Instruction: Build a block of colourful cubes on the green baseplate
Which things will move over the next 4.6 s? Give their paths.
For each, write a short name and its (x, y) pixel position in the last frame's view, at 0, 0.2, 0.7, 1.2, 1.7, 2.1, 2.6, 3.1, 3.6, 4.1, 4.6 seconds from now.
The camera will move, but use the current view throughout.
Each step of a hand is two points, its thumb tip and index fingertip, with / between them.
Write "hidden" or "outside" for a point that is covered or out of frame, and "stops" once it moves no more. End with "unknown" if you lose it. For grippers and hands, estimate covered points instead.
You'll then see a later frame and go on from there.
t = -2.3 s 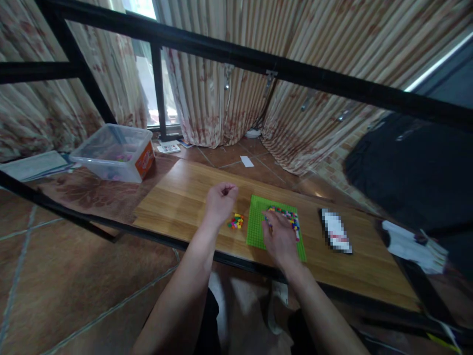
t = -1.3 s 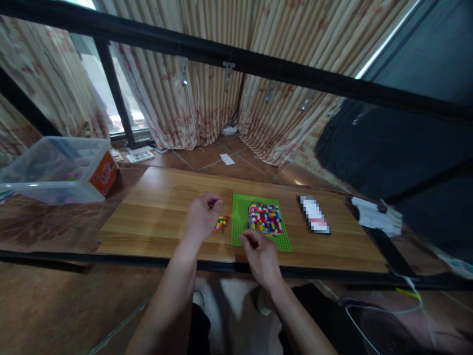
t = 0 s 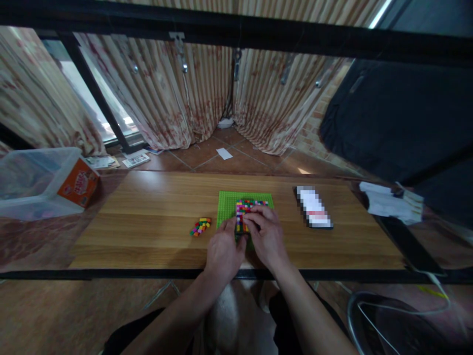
left hand: (241, 235)/(239, 218) (240, 235)/(238, 218) (238, 232)/(238, 220) (236, 233)/(237, 221) (235, 231)/(237, 221) (213, 225)/(219, 216) (205, 228)/(215, 226) (214, 220)/(220, 220) (230, 223)/(232, 215) (233, 227)/(237, 219) (237, 229)/(241, 219)
right hand: (247, 218)/(240, 218) (243, 217)/(238, 217) (243, 220)/(241, 221) (244, 219)/(240, 222) (244, 219)/(239, 225) (247, 218)/(244, 218) (246, 218)/(244, 219) (246, 217)/(242, 218) (234, 224)/(229, 222) (256, 216)/(254, 216) (247, 218)/(246, 218)

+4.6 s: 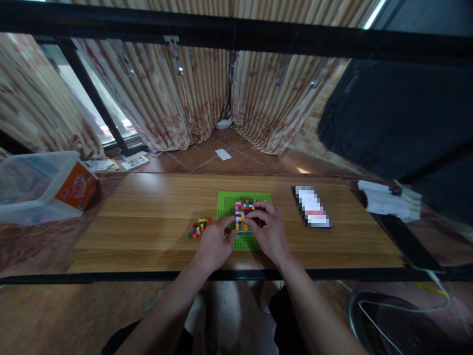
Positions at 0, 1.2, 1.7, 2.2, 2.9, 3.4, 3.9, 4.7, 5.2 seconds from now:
left hand: (235, 230)/(239, 219) (237, 234)/(240, 220) (236, 234)/(240, 220) (205, 225)/(211, 223) (233, 220)/(235, 211) (236, 221)/(239, 209) (229, 224)/(232, 216) (237, 232)/(244, 215) (201, 219)/(210, 213)

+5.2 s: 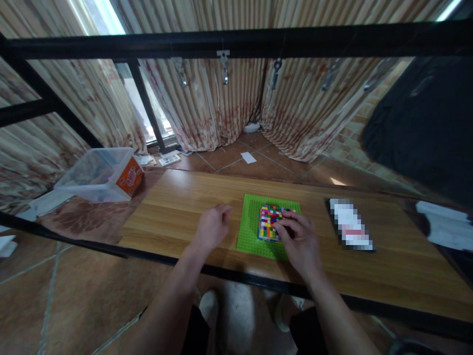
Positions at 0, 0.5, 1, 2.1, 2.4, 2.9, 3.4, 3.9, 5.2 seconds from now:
left hand: (227, 217)/(236, 213) (221, 221)/(227, 223) (224, 219)/(228, 219) (261, 225)/(266, 216) (261, 225)/(266, 218) (259, 223)/(264, 217) (256, 226)/(262, 219) stops
right hand: (277, 224)/(276, 226) (280, 222)/(278, 223) (280, 221)/(278, 223) (269, 225)/(262, 220) (270, 224)/(263, 221) (282, 220)/(277, 217) (281, 227)/(278, 226) (276, 225)/(275, 227) (276, 218)/(279, 212)

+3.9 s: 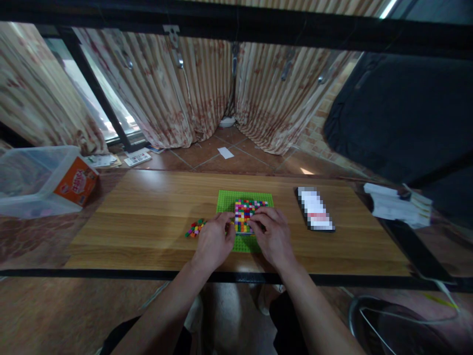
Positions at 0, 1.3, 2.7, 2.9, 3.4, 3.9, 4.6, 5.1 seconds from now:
left hand: (230, 225)/(236, 217) (231, 224)/(236, 217) (233, 224)/(238, 217) (233, 225)/(239, 218) (236, 228)/(243, 217) (236, 228)/(243, 216) (197, 237)/(198, 227) (202, 228)/(205, 228)
right hand: (249, 220)/(249, 222) (248, 213)/(251, 207) (255, 220)/(252, 221) (254, 219)/(253, 221) (254, 218)/(252, 222) (253, 218)/(251, 221) (258, 216)/(257, 216) (258, 215)/(258, 217)

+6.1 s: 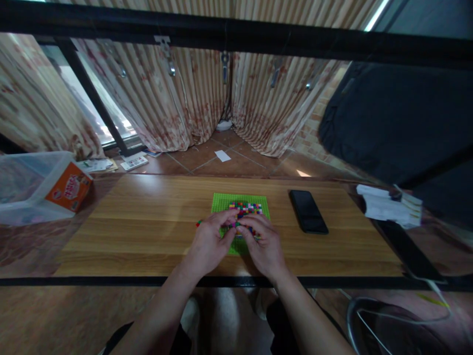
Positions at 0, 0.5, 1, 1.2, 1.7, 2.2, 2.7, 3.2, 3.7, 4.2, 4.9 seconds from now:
small purple cube: (235, 225) (237, 223) (231, 217) (231, 216) (229, 217) (230, 219) hidden hidden hidden (236, 224) hidden
left hand: (234, 227)/(241, 213) (237, 225)/(241, 214) (230, 221)/(235, 213) (228, 221)/(234, 214) (228, 223)/(233, 215) (228, 224)/(233, 219) (228, 224)/(233, 219) (227, 226)/(234, 220) (227, 226)/(234, 220) (232, 227)/(241, 214) (234, 226)/(238, 211)
right hand: (240, 227)/(235, 225) (247, 224)/(244, 223) (259, 218)/(258, 218) (255, 222)/(249, 220) (250, 225)/(243, 224) (251, 225)/(243, 222) (253, 222)/(249, 220) (252, 220)/(250, 222) (252, 220)/(249, 224) (243, 226)/(238, 218) (243, 224)/(235, 223)

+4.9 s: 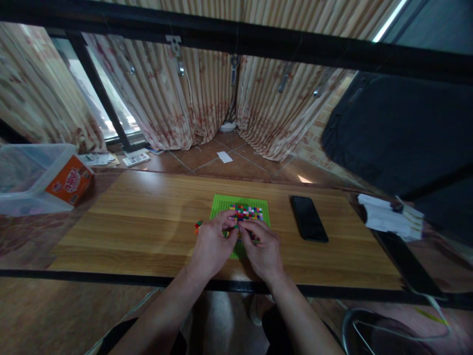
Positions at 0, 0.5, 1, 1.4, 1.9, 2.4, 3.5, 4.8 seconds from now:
left hand: (234, 229)/(238, 214) (223, 220)/(231, 214) (224, 223)/(231, 215) (223, 227)/(230, 221) (225, 229)/(235, 217) (226, 224)/(233, 213) (243, 222)/(245, 215) (229, 227)/(232, 217)
right hand: (243, 228)/(235, 226) (258, 223)/(252, 219) (254, 228)/(252, 226) (250, 227)/(252, 222) (250, 226)/(251, 221) (259, 221)/(259, 216) (248, 227)/(241, 223) (256, 229)/(254, 227)

